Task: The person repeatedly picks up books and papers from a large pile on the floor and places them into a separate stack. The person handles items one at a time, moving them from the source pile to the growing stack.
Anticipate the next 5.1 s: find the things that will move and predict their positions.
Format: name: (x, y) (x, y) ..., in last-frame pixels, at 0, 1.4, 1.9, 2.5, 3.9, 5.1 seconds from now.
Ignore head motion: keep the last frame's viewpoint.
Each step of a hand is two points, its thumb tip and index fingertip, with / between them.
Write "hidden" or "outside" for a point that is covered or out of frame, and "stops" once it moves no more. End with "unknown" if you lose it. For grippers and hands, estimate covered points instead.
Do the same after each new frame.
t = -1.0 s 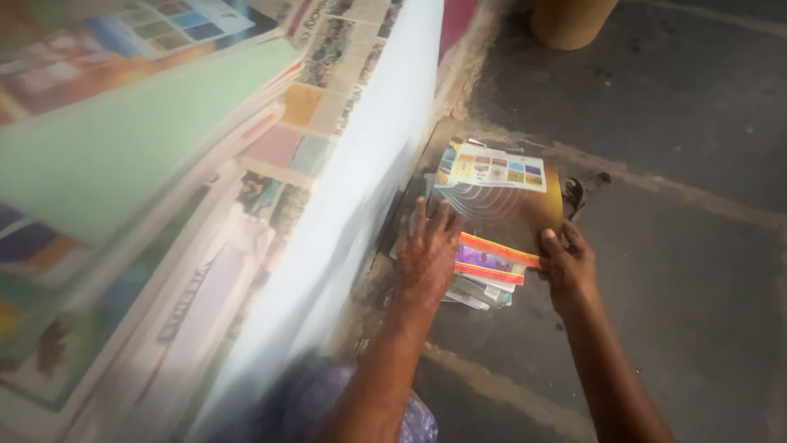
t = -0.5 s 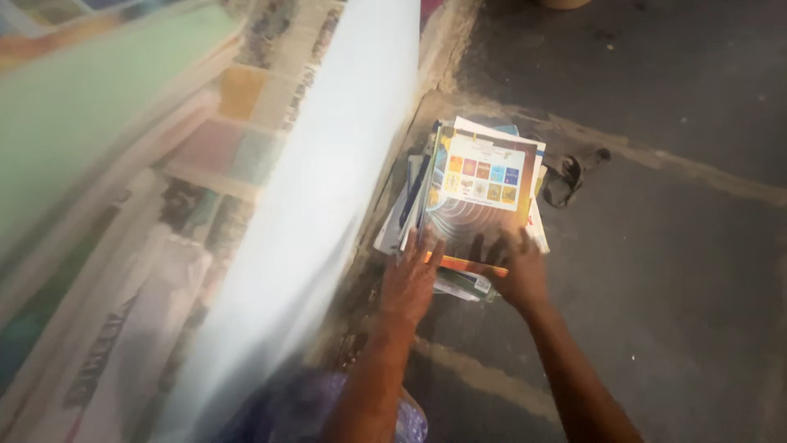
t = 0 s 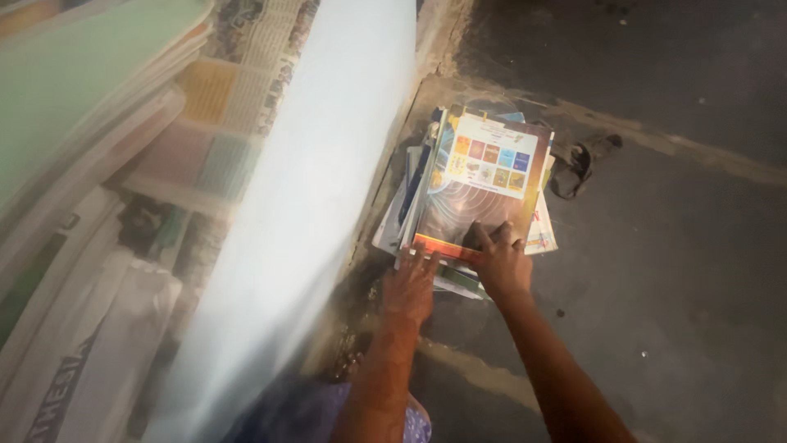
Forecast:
brown book with swirl pattern and orange stripe: (481, 190) (315, 319) stops
glossy orange and blue book: outside outside outside outside (63, 40) (510, 171)
left hand: (424, 283)/(434, 251) outside outside outside outside (413, 205)/(401, 177)
right hand: (470, 261)/(478, 223) (248, 153)/(249, 104) outside outside (160, 154)/(204, 74) (544, 222)/(557, 192)

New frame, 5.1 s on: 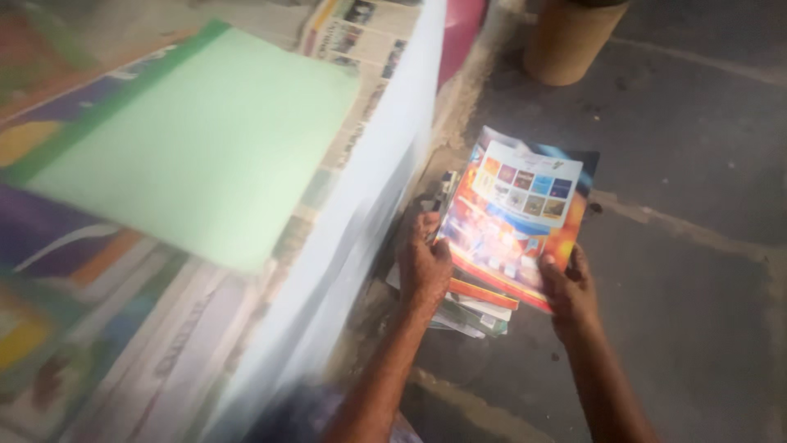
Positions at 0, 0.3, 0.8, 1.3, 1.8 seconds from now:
glossy orange and blue book: (516, 218) (486, 237) stops
left hand: (442, 239)/(434, 217) (440, 276)/(427, 252) (439, 320)/(447, 291) (443, 311)/(443, 278) (445, 313)/(444, 281)
right hand: (545, 257)/(554, 235) (509, 274)/(539, 249) (474, 295)/(483, 255) stops

